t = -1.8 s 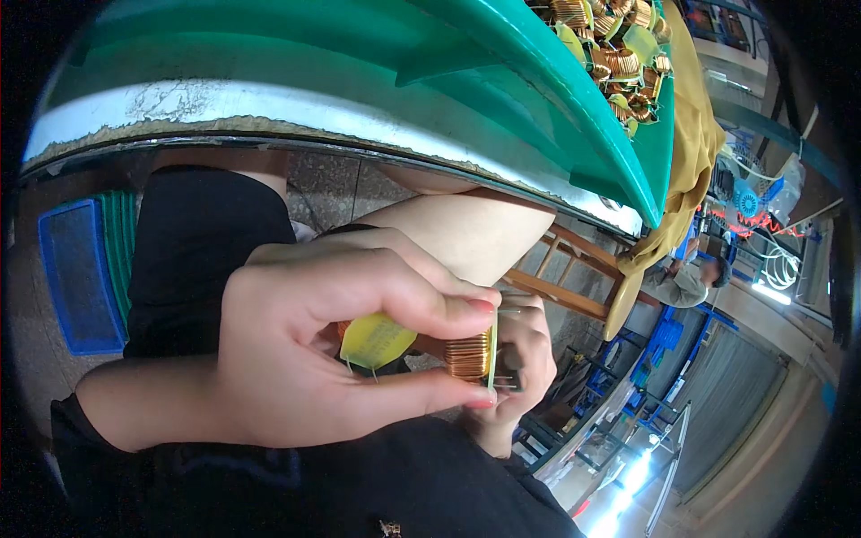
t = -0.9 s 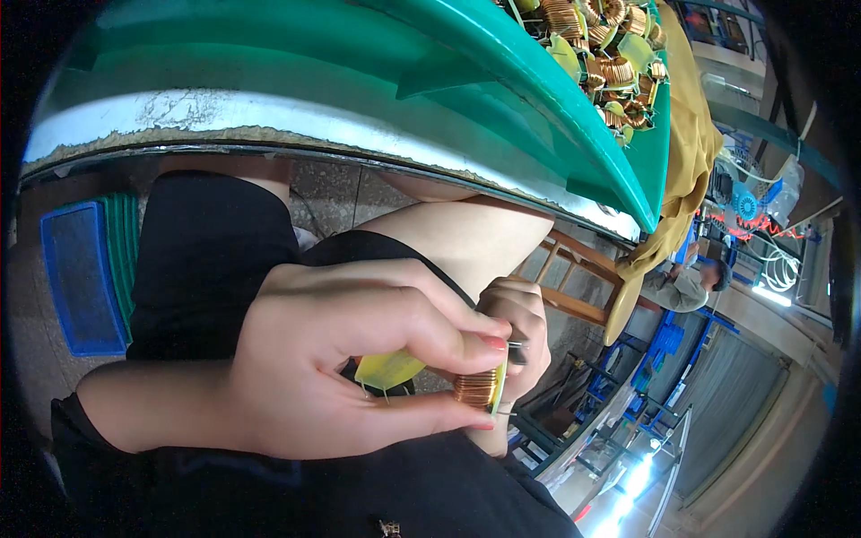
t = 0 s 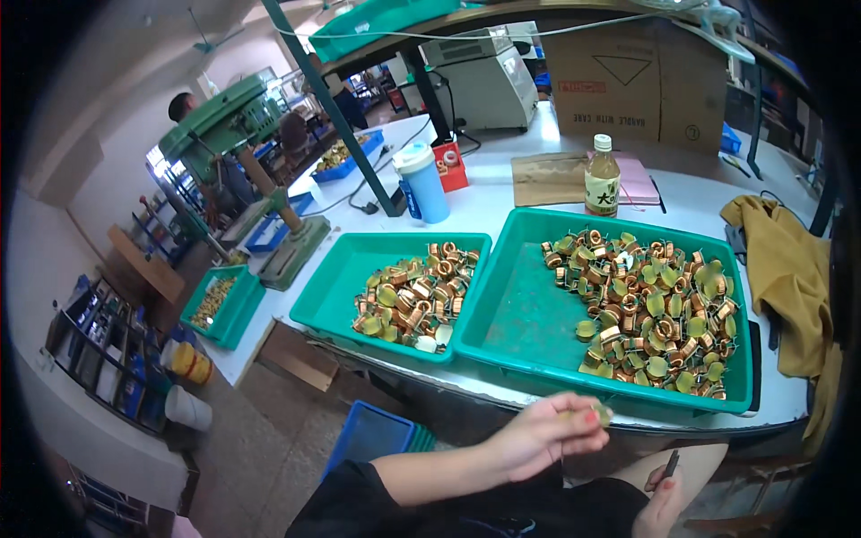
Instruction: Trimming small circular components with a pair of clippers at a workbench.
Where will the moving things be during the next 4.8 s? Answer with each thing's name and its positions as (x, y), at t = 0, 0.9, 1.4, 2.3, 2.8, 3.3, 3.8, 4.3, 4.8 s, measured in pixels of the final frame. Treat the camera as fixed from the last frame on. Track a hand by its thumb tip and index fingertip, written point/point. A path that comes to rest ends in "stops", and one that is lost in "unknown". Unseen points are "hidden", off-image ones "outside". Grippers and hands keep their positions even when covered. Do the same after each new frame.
green-handled clippers: (670, 467) (646, 470) (627, 475) (622, 477) (622, 473) (618, 472) (638, 495) (643, 482) (643, 485)
copper coil with yellow base: (597, 416) (445, 252) (447, 250) hidden hidden hidden hidden hidden hidden
copper coil with yellow base: (536, 399) (425, 251) hidden hidden hidden hidden hidden hidden hidden
copper coil with yellow base: (553, 260) (553, 260) (553, 260) (559, 272) (570, 289) (590, 320) (611, 444) (614, 463) (611, 473)
left hand: (589, 421)/(599, 409) (457, 255)/(445, 249) (460, 258)/(452, 247) (549, 267)/(543, 259) (542, 264)/(539, 252) (588, 322)/(587, 300) (601, 477)/(599, 414) (601, 496)/(616, 423) (597, 499)/(624, 434)
right hand: (657, 479)/(643, 478) (646, 482)/(640, 486) (630, 489)/(632, 485) (624, 492)/(628, 488) (624, 489)/(628, 483) (620, 491)/(620, 485) (629, 509)/(629, 499) (625, 483)/(645, 474) (624, 486)/(648, 476)

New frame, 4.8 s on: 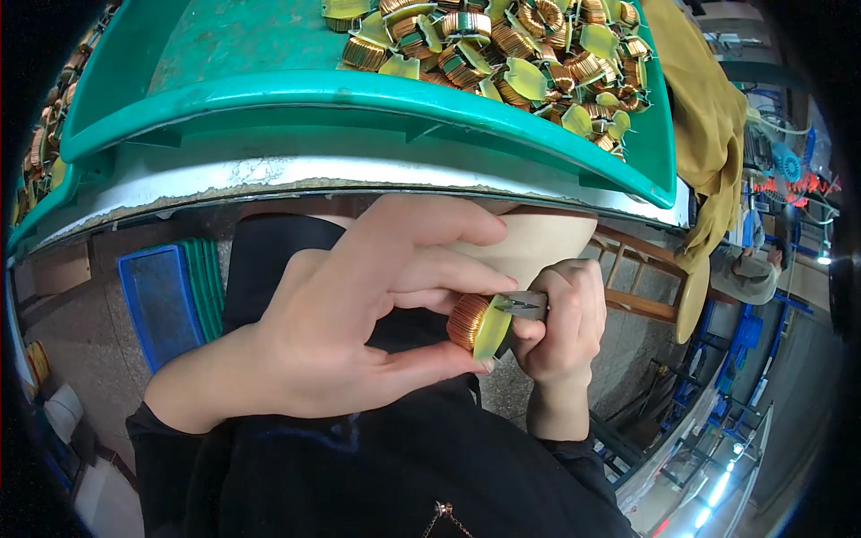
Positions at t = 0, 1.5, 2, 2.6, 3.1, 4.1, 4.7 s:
green-handled clippers: (526, 305) (521, 282) (505, 264) (499, 263) (519, 295) (510, 300) (517, 285)
copper coil with yellow base: (479, 325) (486, 290) (481, 272) (465, 267) (456, 261) (476, 283) (487, 298)
left hand: (455, 358)/(490, 231) (478, 286)/(498, 246) (473, 288)/(486, 238) (470, 311)/(473, 227) (470, 308)/(472, 229) (458, 323)/(484, 245) (476, 307)/(495, 273)
right hand: (493, 313)/(526, 282) (489, 301)/(511, 265) (477, 286)/(510, 271) (479, 277)/(507, 270) (508, 298)/(513, 283) (491, 306)/(511, 291) (503, 299)/(510, 284)

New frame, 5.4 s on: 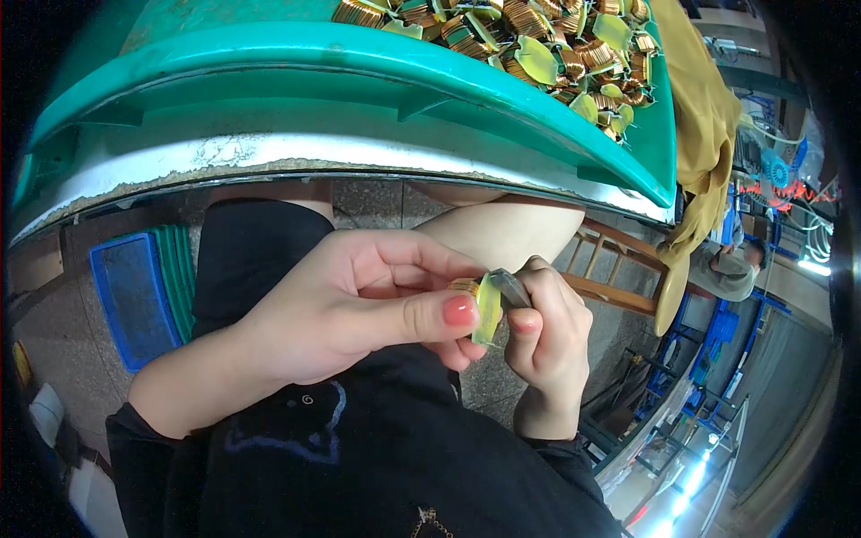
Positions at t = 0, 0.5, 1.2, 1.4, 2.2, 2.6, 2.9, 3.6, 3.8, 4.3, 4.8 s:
green-handled clippers: (511, 289) (503, 287) (529, 276) (525, 275) (532, 281) (501, 278) (503, 275) (503, 310) (500, 315) (499, 313) (508, 318)
copper coil with yellow base: (479, 308) (464, 304) (465, 285) (462, 293) (472, 300) (465, 297) (466, 292) (456, 291) (458, 293) (456, 290) (467, 297)
left hand: (471, 324)/(484, 273) (466, 367)/(463, 208) (468, 340)/(455, 229) (462, 353)/(451, 255) (471, 358)/(463, 286) (465, 355)/(458, 285) (468, 352)/(454, 277) (459, 368)/(440, 265) (458, 368)/(442, 271) (459, 352)/(445, 273) (468, 352)/(458, 280)
right hand: (493, 306)/(505, 289) (484, 304)/(495, 299) (495, 295)/(492, 280) (500, 292)/(499, 282) (481, 299)/(490, 279) (475, 295)/(492, 276) (488, 294)/(497, 281) (490, 328)/(482, 305) (485, 331)/(478, 308) (482, 329)/(485, 311) (498, 333)/(490, 312)

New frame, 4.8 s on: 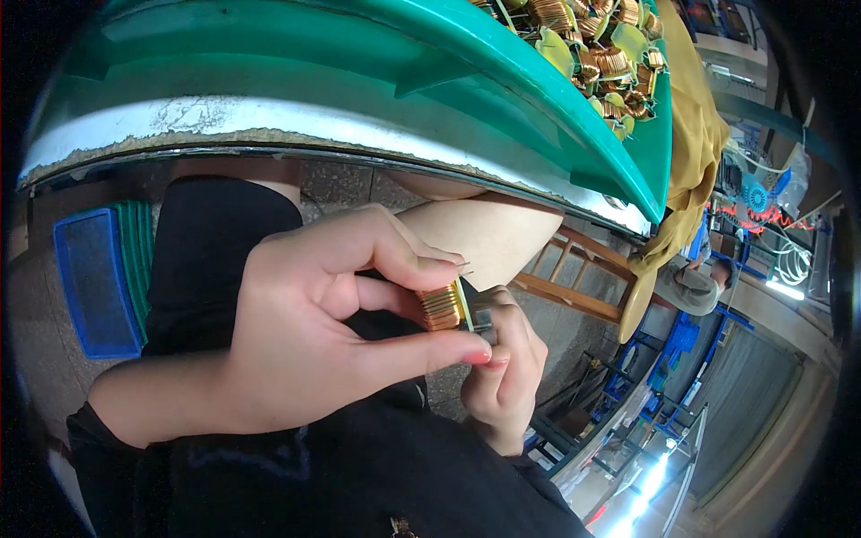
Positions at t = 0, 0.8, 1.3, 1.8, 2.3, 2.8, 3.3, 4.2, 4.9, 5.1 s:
green-handled clippers: (484, 325) (497, 311) (490, 311) (527, 310) (464, 271) (429, 250) (411, 246) (535, 334) (512, 328) (507, 323)
copper coil with yellow base: (445, 304) (464, 339) (463, 347) (492, 354) hidden hidden hidden (395, 259) (408, 283) (411, 288)
copper coil with yellow base: hidden hidden hidden hidden hidden hidden hidden (445, 257) (457, 312) (461, 332)
left hand: (441, 362)/(438, 286) (452, 396)/(462, 318) (453, 398)/(454, 330) (463, 407)/(467, 331) unknown
right hand: (474, 343)/(464, 317) (478, 336)/(469, 303) (465, 318)/(469, 293) (521, 323)/(477, 308) (460, 293)/(455, 286) (439, 268)/(427, 250) (425, 277)/(427, 262) (522, 383)/(491, 330) (487, 344)/(500, 308) (478, 335)/(507, 296)

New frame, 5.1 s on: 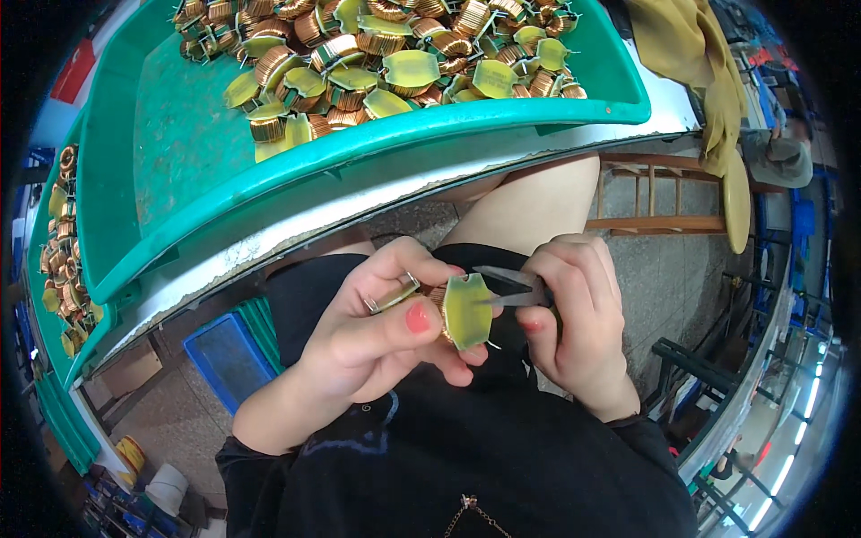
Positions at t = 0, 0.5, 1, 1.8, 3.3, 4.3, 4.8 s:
green-handled clippers: (527, 289) (511, 305) (507, 295) (513, 282) (518, 271) (517, 282) (522, 291)
copper coil with yellow base: (393, 295) (403, 313) (406, 308) (390, 308) (397, 311) (403, 303) (405, 307)
copper coil with yellow base: (464, 311) (469, 337) (465, 329) (459, 303) (471, 298) (477, 304) (479, 311)
left hand: (424, 310)/(453, 264) (444, 348)/(455, 293) (444, 359)/(458, 287) (464, 346)/(441, 273) (475, 343)/(455, 287) (448, 294)/(479, 291) (456, 312)/(482, 298)
right hand: (502, 308)/(521, 265) (494, 318)/(523, 269) (501, 301)/(530, 275) (511, 298)/(525, 278) (499, 289)/(516, 263) (505, 299)/(505, 269) (504, 303)/(513, 276)

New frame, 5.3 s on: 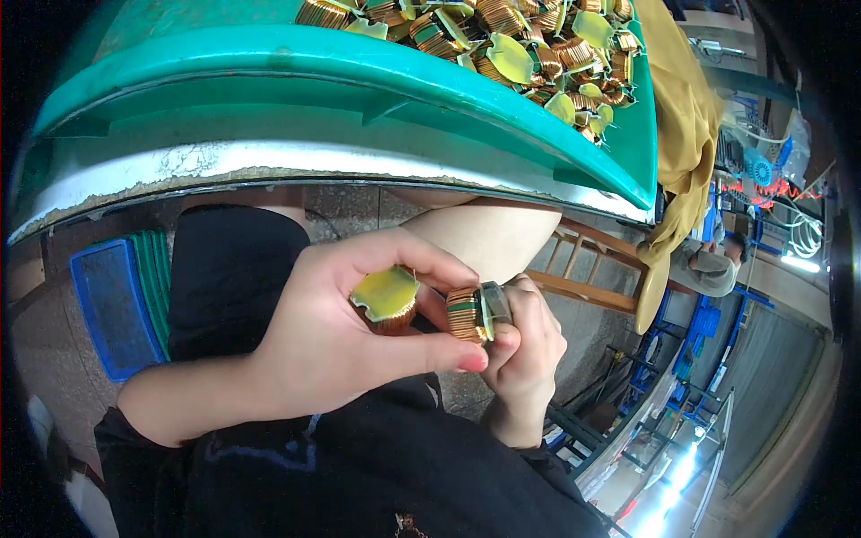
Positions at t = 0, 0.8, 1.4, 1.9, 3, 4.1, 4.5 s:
green-handled clippers: (496, 303) (502, 319) (500, 330) (507, 304) (502, 318) (467, 282) (455, 279)
copper coil with yellow base: (386, 297) (384, 288) (384, 314) (393, 302) (409, 314) (393, 295) (375, 299)
copper coil with yellow base: (470, 313) (467, 292) (469, 319) (472, 319) (481, 341) (460, 301) (441, 293)
left hand: (461, 363)/(464, 290) (454, 346)/(456, 271) (446, 368)/(464, 296) (461, 338)/(470, 295) (466, 336)/(471, 323) (450, 333)/(445, 281) (439, 341)/(426, 275)
right hand: (476, 315)/(487, 296) (490, 324)/(489, 301) (476, 341)/(490, 311) (510, 326)/(503, 301) (496, 330)/(492, 326) (483, 313)/(482, 311) (470, 304)/(484, 303)

